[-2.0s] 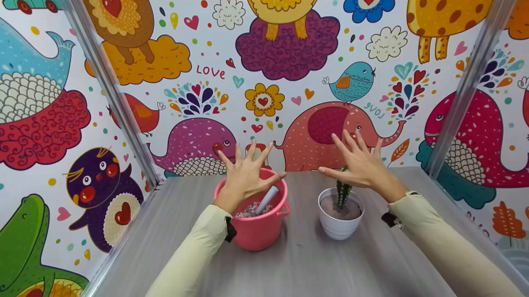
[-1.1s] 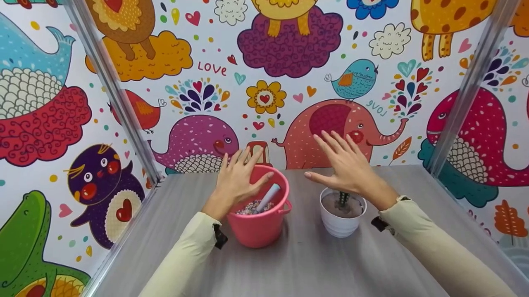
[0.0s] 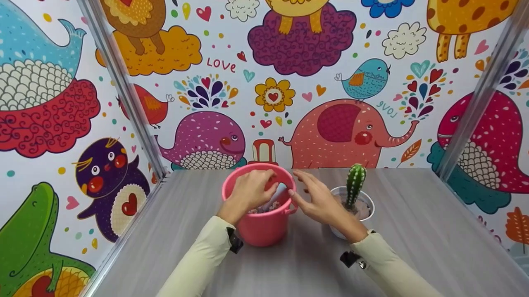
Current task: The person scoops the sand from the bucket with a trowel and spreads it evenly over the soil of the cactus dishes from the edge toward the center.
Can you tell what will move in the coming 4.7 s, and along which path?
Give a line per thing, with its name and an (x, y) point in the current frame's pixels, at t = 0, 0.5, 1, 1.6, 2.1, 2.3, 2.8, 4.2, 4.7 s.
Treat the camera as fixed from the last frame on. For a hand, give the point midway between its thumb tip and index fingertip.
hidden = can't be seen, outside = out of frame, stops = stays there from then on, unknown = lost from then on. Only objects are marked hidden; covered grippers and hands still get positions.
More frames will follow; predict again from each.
light blue plastic trowel: (274, 199) (276, 195) (277, 193) (268, 189) (249, 193) (246, 195) (245, 201) (245, 200) (253, 201)
left hand: (276, 185) (281, 190) (284, 191) (277, 185) (254, 178) (246, 179) (241, 191) (243, 200) (251, 205)

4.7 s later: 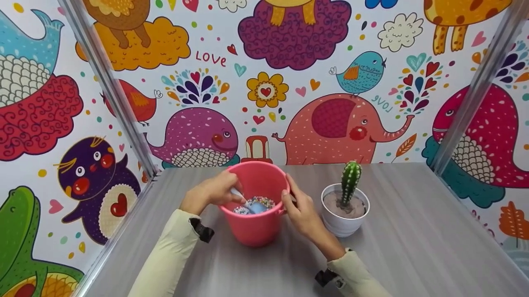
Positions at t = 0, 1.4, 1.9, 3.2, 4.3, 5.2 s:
light blue plastic trowel: (246, 201) (249, 191) (249, 190) (253, 183) (284, 183) (303, 183)
left hand: (244, 205) (238, 191) (238, 192) (241, 184) (272, 183) (295, 183)
right hand: (283, 186) (284, 187) (283, 187) (300, 209) (356, 200) (351, 204)

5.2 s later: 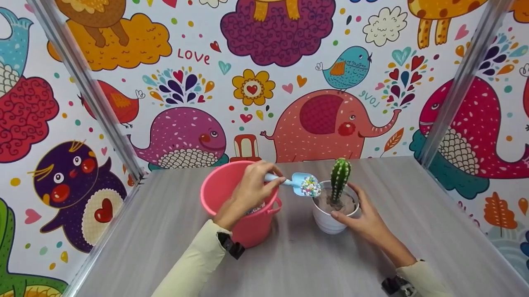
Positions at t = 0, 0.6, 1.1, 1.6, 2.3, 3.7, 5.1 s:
light blue plastic trowel: (292, 182) (293, 183) (294, 183) (294, 184) (296, 180) (299, 186) (260, 182)
left hand: (283, 183) (287, 184) (288, 184) (289, 185) (291, 182) (296, 190) (248, 185)

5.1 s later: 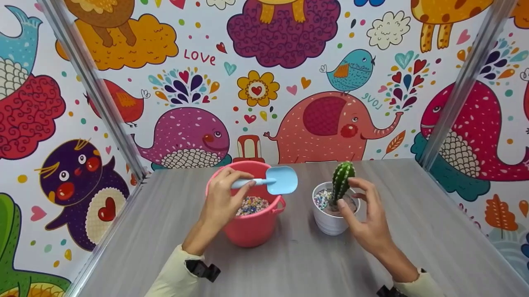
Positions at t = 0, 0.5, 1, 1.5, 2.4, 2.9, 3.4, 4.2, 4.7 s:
light blue plastic trowel: (265, 181) (250, 181) (236, 184) (229, 186) (224, 196) (229, 199) (231, 200) (233, 201) (244, 199)
left hand: (254, 184) (237, 184) (223, 186) (218, 187) (221, 189) (224, 189) (223, 197) (226, 205) (236, 202)
right hand: (343, 194) (306, 205) (281, 199) (276, 191) stops

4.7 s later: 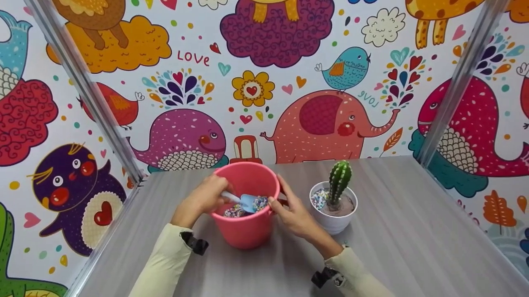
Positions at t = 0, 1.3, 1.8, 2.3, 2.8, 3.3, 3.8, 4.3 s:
light blue plastic trowel: (241, 200) (243, 196) (242, 195) (240, 192) (241, 189) (243, 187) (257, 187) (274, 189)
left hand: (233, 203) (233, 201) (233, 201) (230, 199) (230, 196) (232, 194) (245, 193) (263, 195)
right hand: (272, 190) (273, 191) (274, 191) (274, 192) (280, 204) (300, 216) (337, 205) (353, 194)

